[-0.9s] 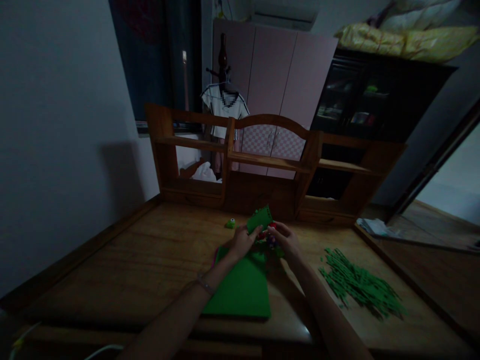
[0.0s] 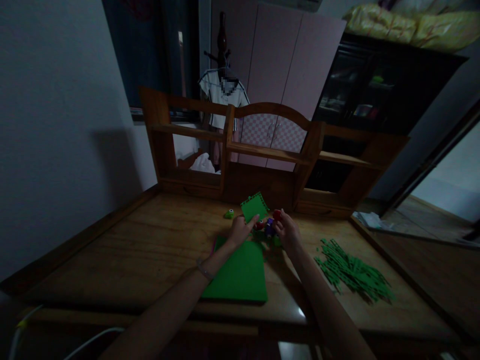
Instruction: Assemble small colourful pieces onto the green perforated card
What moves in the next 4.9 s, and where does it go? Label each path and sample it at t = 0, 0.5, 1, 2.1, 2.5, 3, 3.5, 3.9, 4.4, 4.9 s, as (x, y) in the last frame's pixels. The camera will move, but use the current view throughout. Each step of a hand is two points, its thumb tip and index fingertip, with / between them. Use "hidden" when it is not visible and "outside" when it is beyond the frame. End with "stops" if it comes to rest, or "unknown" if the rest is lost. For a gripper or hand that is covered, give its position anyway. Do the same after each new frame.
green perforated card: (254, 208) (252, 207) (240, 207) (249, 210) (249, 210) (241, 207) (241, 208) (242, 207) (245, 206) (247, 206)
left hand: (258, 217)/(257, 224) (254, 214)/(255, 220) (252, 212)/(252, 214) (256, 215)/(255, 217) (250, 211)/(252, 219) (248, 212)/(247, 220) (251, 217)/(249, 225) stops
right hand: (283, 214)/(279, 211) (285, 214)/(283, 209) (262, 225)/(263, 219) (265, 222)/(261, 219) (274, 219)/(271, 217) (282, 217)/(279, 216) (274, 225)/(271, 218) (271, 230)/(267, 227) (269, 236)/(268, 226) (270, 227)/(274, 222)

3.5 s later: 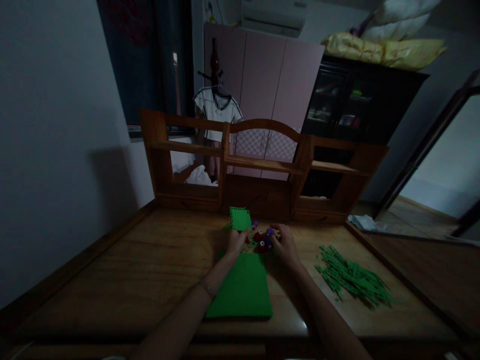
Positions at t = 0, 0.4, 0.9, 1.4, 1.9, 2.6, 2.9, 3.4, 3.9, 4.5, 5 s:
green perforated card: (241, 220) (242, 219) (244, 218) (246, 217) (250, 217) (254, 219) (253, 219) (253, 219) (253, 218) (253, 217) (257, 218)
small purple craft piece: (270, 233) (270, 233) (270, 234) (272, 232) (275, 225) (272, 227) stops
left hand: (251, 229)/(249, 237) (252, 228)/(250, 236) (253, 229)/(251, 235) (254, 229)/(252, 235) (258, 229)/(252, 240) stops
right hand: (274, 235)/(270, 229) (272, 240)/(267, 238) (270, 247)/(268, 236) (270, 238)/(274, 232) (275, 228)/(275, 224) (275, 227)/(273, 224) (275, 228)/(273, 226) (272, 230)/(272, 223) (273, 230)/(274, 224) (270, 233)/(270, 224) (270, 233)/(271, 225)

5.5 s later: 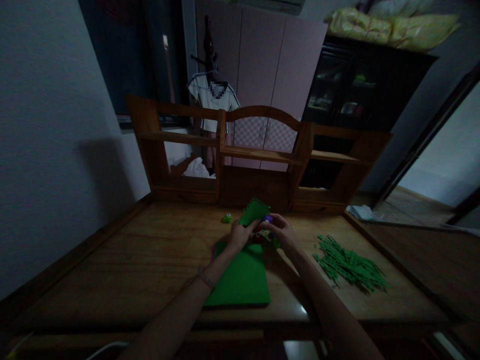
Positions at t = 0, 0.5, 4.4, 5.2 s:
left hand: (259, 221)/(256, 226) (260, 222)/(260, 226) (261, 227)/(262, 226) (255, 219)/(256, 215)
right hand: (267, 224)/(268, 217) (268, 223)/(269, 217) (267, 224)/(267, 219) (277, 213)/(271, 217)

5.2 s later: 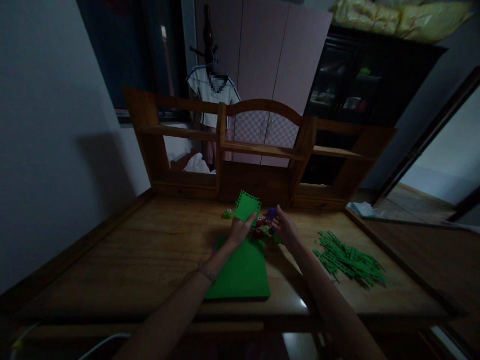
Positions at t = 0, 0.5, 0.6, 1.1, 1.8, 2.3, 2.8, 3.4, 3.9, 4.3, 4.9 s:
green perforated card: (247, 206) (250, 210) (251, 211) (250, 211) (250, 210) (251, 210) (251, 210) (259, 212) (254, 206) stops
right hand: (278, 208)/(271, 212) (280, 207)/(271, 212) (282, 206)/(271, 212) (286, 206)/(277, 210) (280, 209)/(277, 209) (279, 210)/(275, 210) (277, 211)/(274, 210) (276, 211)/(274, 210) (273, 214)/(273, 210) (269, 216)/(268, 213) (266, 218)/(266, 215)

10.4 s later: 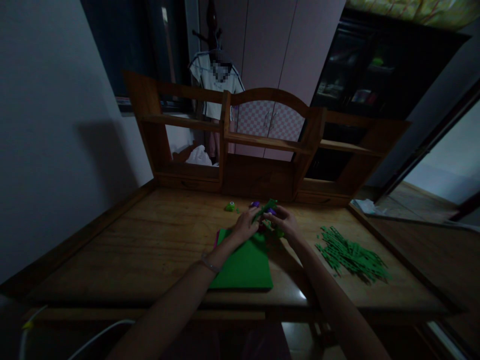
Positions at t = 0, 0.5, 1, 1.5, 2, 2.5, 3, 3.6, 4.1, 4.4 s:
green perforated card: (265, 208) (266, 206) (262, 202) (258, 197) (257, 198) (257, 198) (258, 197) (255, 196) stops
right hand: (268, 215)/(268, 211) (271, 214)/(270, 213) (270, 214)/(269, 212) (277, 207)/(272, 210) stops

